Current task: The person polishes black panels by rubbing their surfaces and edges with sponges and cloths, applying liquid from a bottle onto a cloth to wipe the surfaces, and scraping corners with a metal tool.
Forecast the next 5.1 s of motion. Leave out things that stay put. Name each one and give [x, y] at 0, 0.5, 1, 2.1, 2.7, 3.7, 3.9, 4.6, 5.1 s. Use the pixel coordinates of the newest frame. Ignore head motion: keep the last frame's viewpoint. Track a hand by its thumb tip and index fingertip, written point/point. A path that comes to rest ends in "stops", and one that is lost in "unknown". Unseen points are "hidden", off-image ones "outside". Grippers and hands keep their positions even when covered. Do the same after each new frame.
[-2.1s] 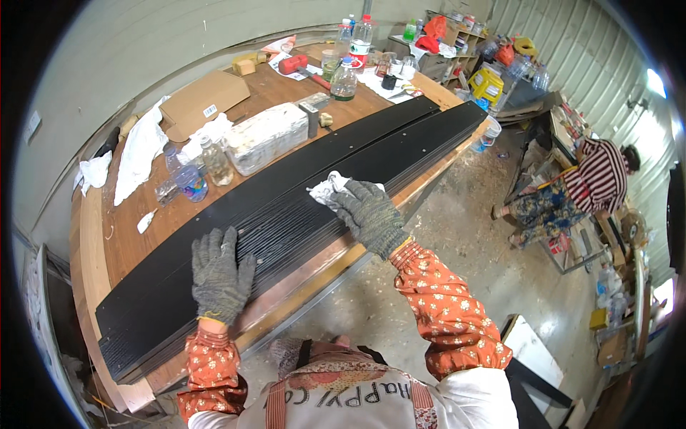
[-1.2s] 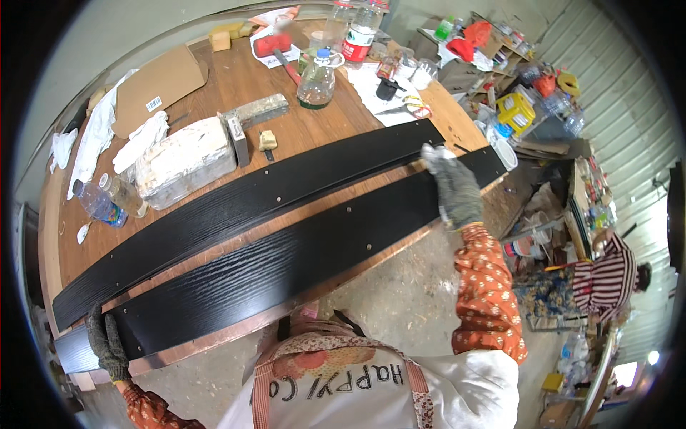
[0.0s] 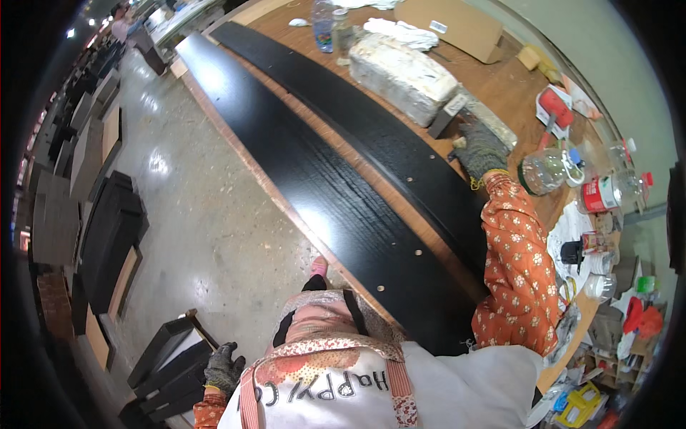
small yellowish sponge with a black face: [460, 142] [439, 168] [439, 237] [311, 124] [281, 102] [218, 55] [254, 75] [197, 32] [197, 35]
left hand: [240, 358]/[232, 344] [222, 286]/[220, 269] [248, 295]/[249, 278] [226, 305]/[223, 295] [201, 277]/[200, 271] [184, 241]/[185, 237] [181, 223]/[184, 222] [161, 215]/[164, 213] [159, 170]/[161, 170]
right hand: [459, 142]/[463, 119] [448, 169]/[442, 139] [433, 253]/[439, 211] [316, 131]/[313, 101] [290, 112]/[290, 87] [226, 62]/[227, 49] [262, 87]/[269, 66] [199, 37]/[206, 26] [200, 40]/[206, 29]

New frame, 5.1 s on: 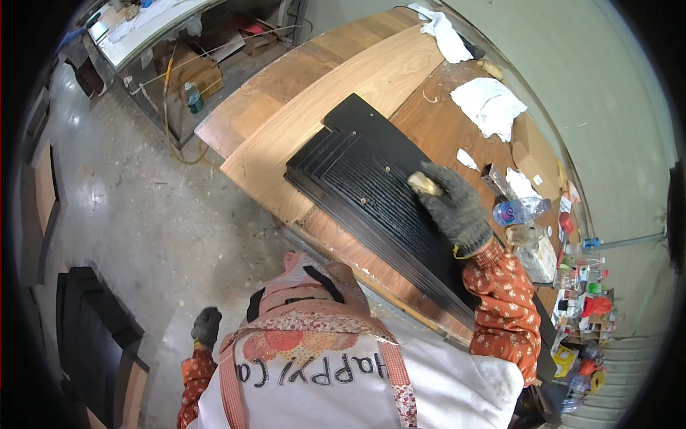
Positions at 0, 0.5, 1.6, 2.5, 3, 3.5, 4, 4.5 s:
small yellowish sponge with a black face: [424, 184] [349, 144] [364, 266] [281, 153] [282, 140] [280, 190] [282, 139] [307, 120]
long curved black panel: [463, 268] hidden [455, 257] [457, 274] stops
left hand: [218, 316]/[216, 311] [259, 248]/[261, 234] [346, 202]/[388, 163] [291, 128]/[306, 121] [284, 128]/[296, 127] [275, 119]/[284, 120] [270, 114]/[279, 113] [294, 103]/[307, 100]
right hand: [419, 192]/[421, 165] [352, 158]/[342, 126] [343, 275]/[386, 261] [278, 175]/[301, 137] [258, 172]/[284, 142] [248, 205]/[269, 178] [252, 159]/[269, 132] [279, 154]/[310, 123]

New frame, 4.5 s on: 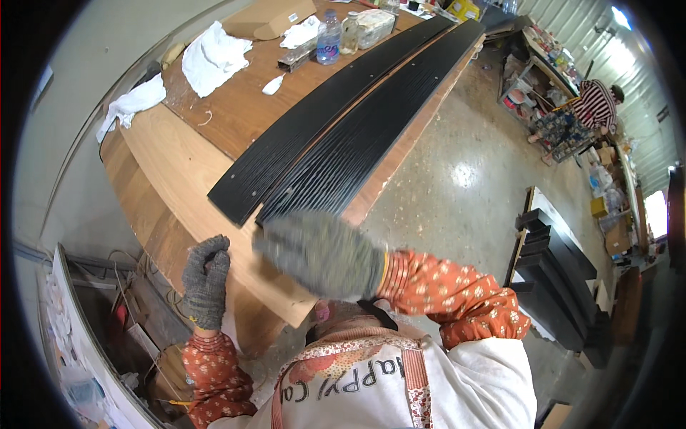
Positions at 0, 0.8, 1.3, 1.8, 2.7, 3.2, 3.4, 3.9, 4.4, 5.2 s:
small yellowish sponge with a black face: [258, 238] [399, 110] [440, 67] [463, 44] [478, 29] [487, 29] [489, 30] [485, 23] [461, 13] hidden
long curved black panel: [402, 105] [402, 105] [402, 105] [402, 105] [402, 105] [392, 99] [402, 98] [408, 87] [432, 75] [457, 50]
left hand: [226, 256]/[223, 243] [326, 161]/[320, 134] [399, 100]/[384, 78] [448, 69]/[433, 44] [467, 48]/[456, 29] [470, 45]/[461, 28] [474, 44]/[465, 27] [473, 43]/[461, 25] [477, 42]/[465, 26] [479, 34]/[467, 23]
right hand: [291, 264]/[265, 235] [413, 132]/[399, 112] [450, 82]/[441, 67] [469, 52]/[464, 41] [481, 35]/[480, 26] [489, 34]/[488, 25] [490, 34]/[490, 26] [485, 26]/[483, 19] [461, 15]/[456, 10] [405, 8]/[397, 7]

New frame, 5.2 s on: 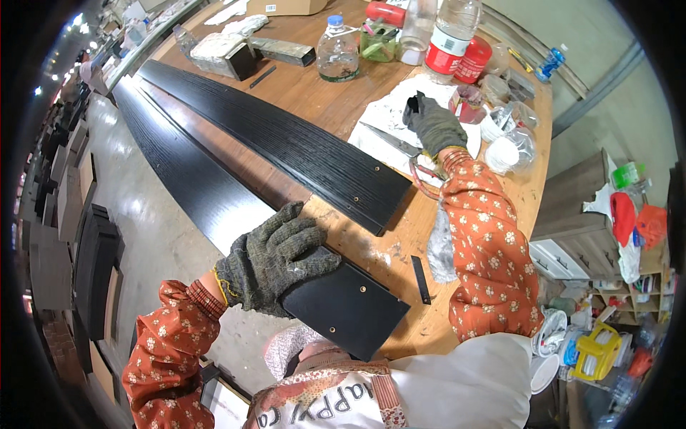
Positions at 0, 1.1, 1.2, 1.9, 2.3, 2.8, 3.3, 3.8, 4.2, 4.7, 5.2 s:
small yellowish sponge with a black face: hidden [443, 162] [446, 164] [376, 120] [388, 115] [399, 113] [404, 108] [325, 296] [324, 351] [338, 318] [288, 335]
long curved black panel: [204, 193] [179, 179] stops
flat metal scraper blade: hidden [412, 97] [414, 97] [414, 99] [413, 100] [418, 98] [428, 100] [366, 316] [359, 368] [424, 281] [409, 265]
left hand: [295, 305]/[329, 262] [447, 179]/[438, 151] [449, 178]/[440, 152] [380, 122]/[373, 107] [389, 120]/[385, 109] [394, 117]/[396, 112] [411, 114]/[417, 91] [319, 317]/[326, 273] [316, 375]/[320, 324] [335, 351]/[326, 288] [297, 343]/[284, 317]
right hand: [403, 108]/[416, 102] [417, 98]/[418, 92] [419, 99]/[419, 92] [419, 103]/[420, 100] [429, 105]/[426, 95] [427, 104]/[425, 105] [453, 112]/[446, 105] [394, 344]/[386, 321] [397, 389]/[386, 377] [451, 289]/[440, 277] [435, 259]/[422, 252]

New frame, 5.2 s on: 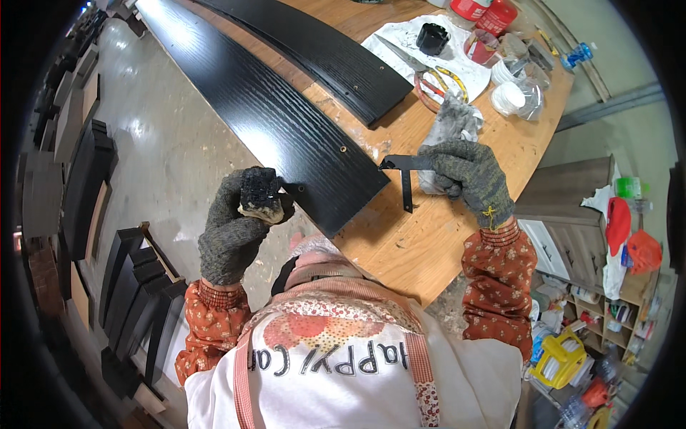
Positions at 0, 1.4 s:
small yellowish sponge with a black face: [262, 196] [239, 206]
left hand: [269, 206]/[264, 176] [243, 228]/[236, 183]
right hand: [436, 160]/[423, 153] [443, 172]/[432, 147]

